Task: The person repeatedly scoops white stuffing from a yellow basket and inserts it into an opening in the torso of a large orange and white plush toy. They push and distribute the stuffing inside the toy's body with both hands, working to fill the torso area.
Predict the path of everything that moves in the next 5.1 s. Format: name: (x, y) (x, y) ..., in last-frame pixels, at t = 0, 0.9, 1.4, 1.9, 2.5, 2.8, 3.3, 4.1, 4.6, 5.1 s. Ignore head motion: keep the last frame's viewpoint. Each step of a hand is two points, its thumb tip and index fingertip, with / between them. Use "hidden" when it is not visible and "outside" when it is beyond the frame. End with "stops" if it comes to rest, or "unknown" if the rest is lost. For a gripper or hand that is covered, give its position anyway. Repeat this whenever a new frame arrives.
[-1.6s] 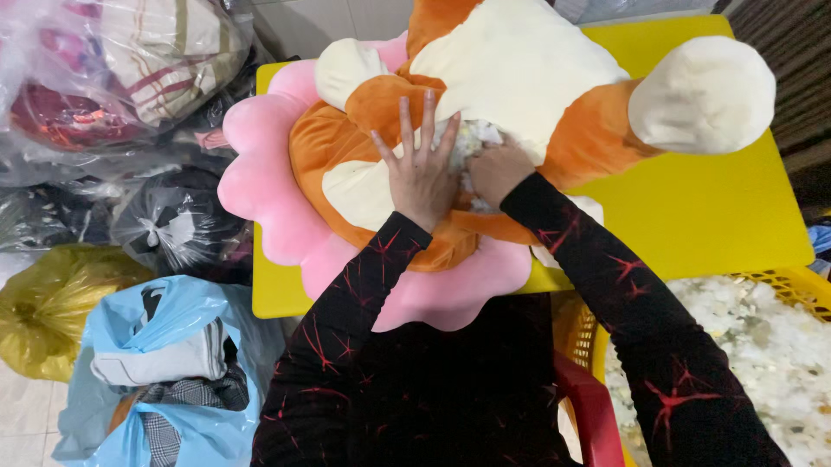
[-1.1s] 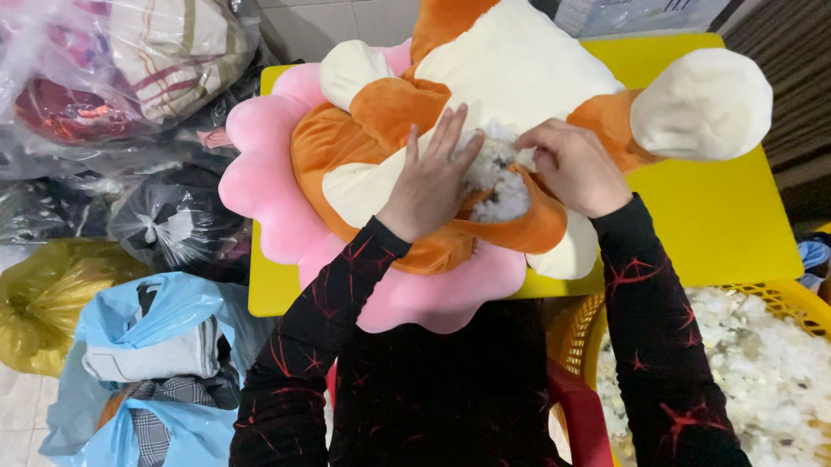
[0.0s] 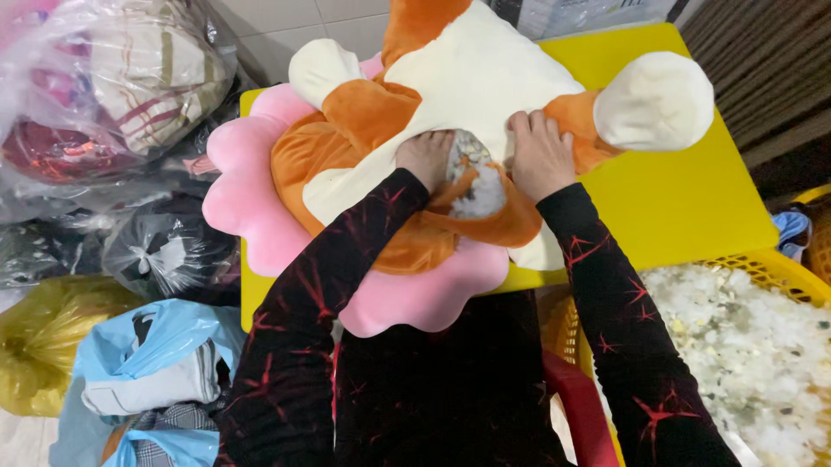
handful of white stuffing: hidden hidden (645, 352) (721, 394) (589, 223) (468, 169) hidden hidden hidden hidden
left hand: (446, 152)/(451, 124) (600, 231)/(579, 169) (695, 386)/(721, 329) (738, 412)/(734, 335) (597, 234)/(579, 199) (462, 166)/(439, 108) (454, 166)/(456, 162) (483, 182)/(498, 161) (456, 164)/(419, 84) (412, 120)/(394, 109)
right hand: (513, 159)/(511, 131) (718, 361)/(778, 330) (619, 362)/(630, 341) (721, 408)/(732, 396) (600, 237)/(615, 206) (479, 173)/(490, 109) (527, 278)/(545, 222) (546, 182)/(541, 167) (503, 116)/(503, 49) (459, 108)/(460, 30)

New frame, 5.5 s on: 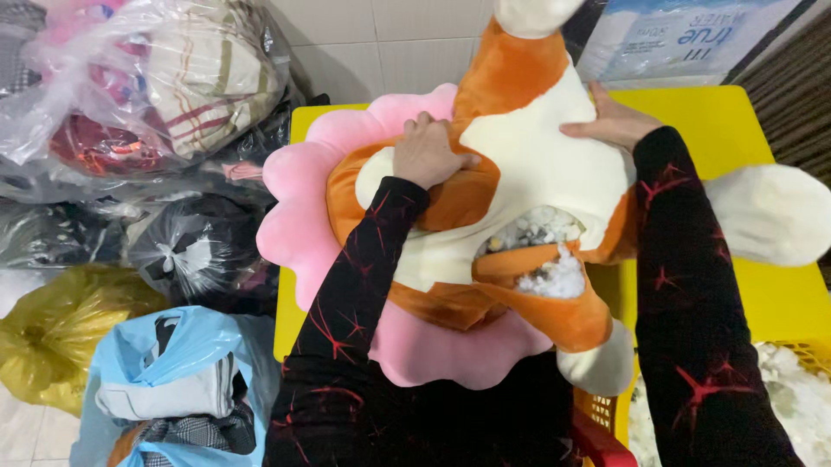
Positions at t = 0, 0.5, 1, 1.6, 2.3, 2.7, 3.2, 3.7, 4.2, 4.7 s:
orange and white plush lion with pink mane: (500, 195) (515, 203) (504, 201) (509, 201) (501, 212) (506, 203) (514, 196) (501, 220) (497, 186) (516, 202)
left hand: (472, 155)/(444, 131) (522, 159)/(512, 113) (513, 128)/(491, 124) (512, 142)/(511, 132) (512, 144)/(499, 110) (508, 112)/(502, 104) (502, 115)/(457, 62) (471, 242)/(432, 245) (491, 166)/(465, 172) (514, 89)/(508, 77)
right hand: (562, 129)/(585, 83) (565, 152)/(568, 121) (550, 130)/(582, 135) (600, 125)/(600, 85) (523, 133)/(521, 98) (519, 112)/(524, 105) (559, 91)/(591, 48) (551, 255)/(554, 237) (498, 162)/(526, 93) (532, 184)/(540, 129)

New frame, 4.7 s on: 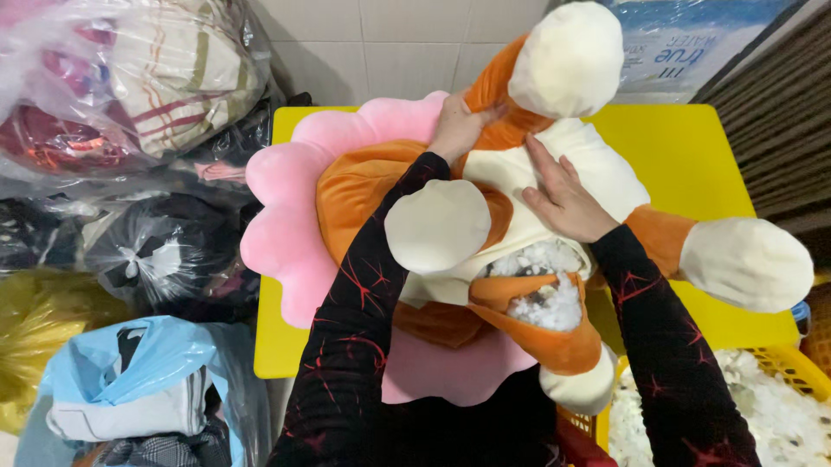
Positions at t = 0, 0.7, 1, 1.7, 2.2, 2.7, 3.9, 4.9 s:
orange and white plush lion with pink mane: (506, 214) (513, 224) (504, 212) (484, 227) (486, 221) (488, 217) (474, 227) (474, 226)
left hand: (508, 104)/(500, 90) (534, 158)/(528, 101) (530, 106)/(495, 110) (429, 217)/(430, 193) (530, 299)/(552, 275) (485, 269)/(478, 263) (463, 253)/(426, 224) (429, 274)/(390, 257)
right hand: (524, 198)/(532, 144) (536, 133)/(537, 105) (549, 101)/(552, 88) (596, 282)/(608, 268) (593, 291)/(586, 257) (590, 292)/(590, 263) (489, 281)/(499, 246) (517, 256)/(502, 230)

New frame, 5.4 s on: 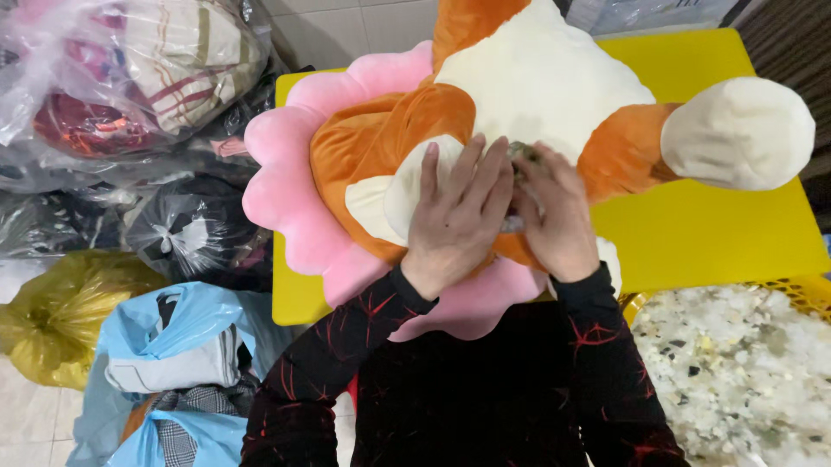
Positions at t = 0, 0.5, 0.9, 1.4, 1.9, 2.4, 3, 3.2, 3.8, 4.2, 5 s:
orange and white plush lion with pink mane: (474, 140) (477, 142) (471, 139) (464, 140) (461, 138) (459, 145) (443, 130) (433, 126) (420, 150) (435, 149) (436, 157)
left hand: (498, 191)/(503, 161) (484, 170)/(485, 146) (439, 117)/(410, 83) (446, 195)/(418, 146) (465, 194)/(466, 152) (452, 160)/(460, 152) (411, 96)/(408, 89) (420, 106)/(413, 107) (380, 148)/(350, 113) (386, 131)/(370, 132) (392, 86)/(349, 54)
right hand: (521, 197)/(521, 161) (566, 182)/(565, 158) (523, 175)/(507, 154) (488, 120)/(456, 123) (534, 164)/(525, 143) (584, 164)/(615, 146) (568, 133)/(579, 103) (568, 136)/(573, 110) (490, 200)/(444, 144) (413, 158)/(408, 58) (440, 165)/(415, 64)

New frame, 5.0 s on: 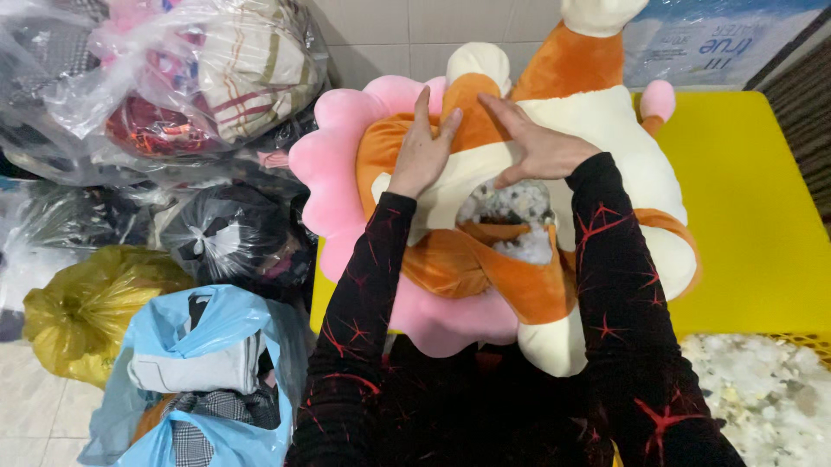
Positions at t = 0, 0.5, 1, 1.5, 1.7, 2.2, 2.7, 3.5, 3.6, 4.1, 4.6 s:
left hand: (463, 113)/(424, 80) (456, 134)/(468, 78) (438, 122)/(434, 92) (472, 135)/(466, 117) (473, 134)/(463, 121) (484, 138)/(478, 130) (496, 116)/(474, 63) (482, 155)/(443, 102) (479, 143)/(461, 112) (474, 112)/(437, 90) (481, 162)/(476, 164)
right hand: (495, 190)/(484, 95) (500, 180)/(524, 84) (490, 143)/(500, 120) (492, 128)/(501, 96) (500, 131)/(494, 99) (497, 121)/(498, 121) (508, 116)/(533, 69) (508, 143)/(515, 119) (502, 143)/(508, 108) (491, 168)/(518, 69) (498, 122)/(498, 113)

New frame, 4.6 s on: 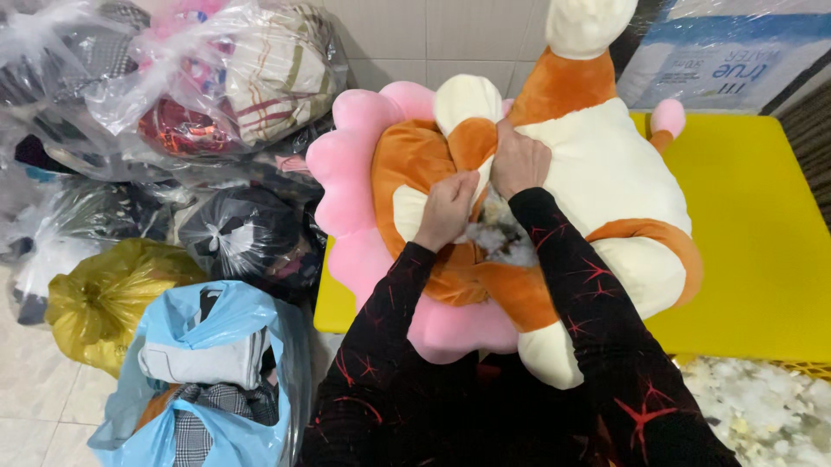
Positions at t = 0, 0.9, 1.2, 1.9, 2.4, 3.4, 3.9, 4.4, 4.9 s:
orange and white plush lion with pink mane: (506, 192) (500, 190) (501, 192) (502, 192) (502, 195) (503, 194) (498, 190) (519, 202) (533, 222)
left hand: (483, 176)/(478, 178) (479, 177)/(473, 159) (481, 168)/(458, 129) (492, 164)/(472, 118) (492, 163)/(483, 155) (506, 145)/(502, 122) (471, 102)/(426, 81) (567, 326)/(563, 261) (541, 299)/(554, 269)
right hand: (502, 138)/(501, 130) (508, 145)/(505, 133) (501, 164)/(508, 102) (506, 160)/(523, 116) (505, 146)/(508, 152) (518, 143)/(525, 107) (536, 157)/(571, 90) (669, 376)/(708, 316) (759, 448)/outside

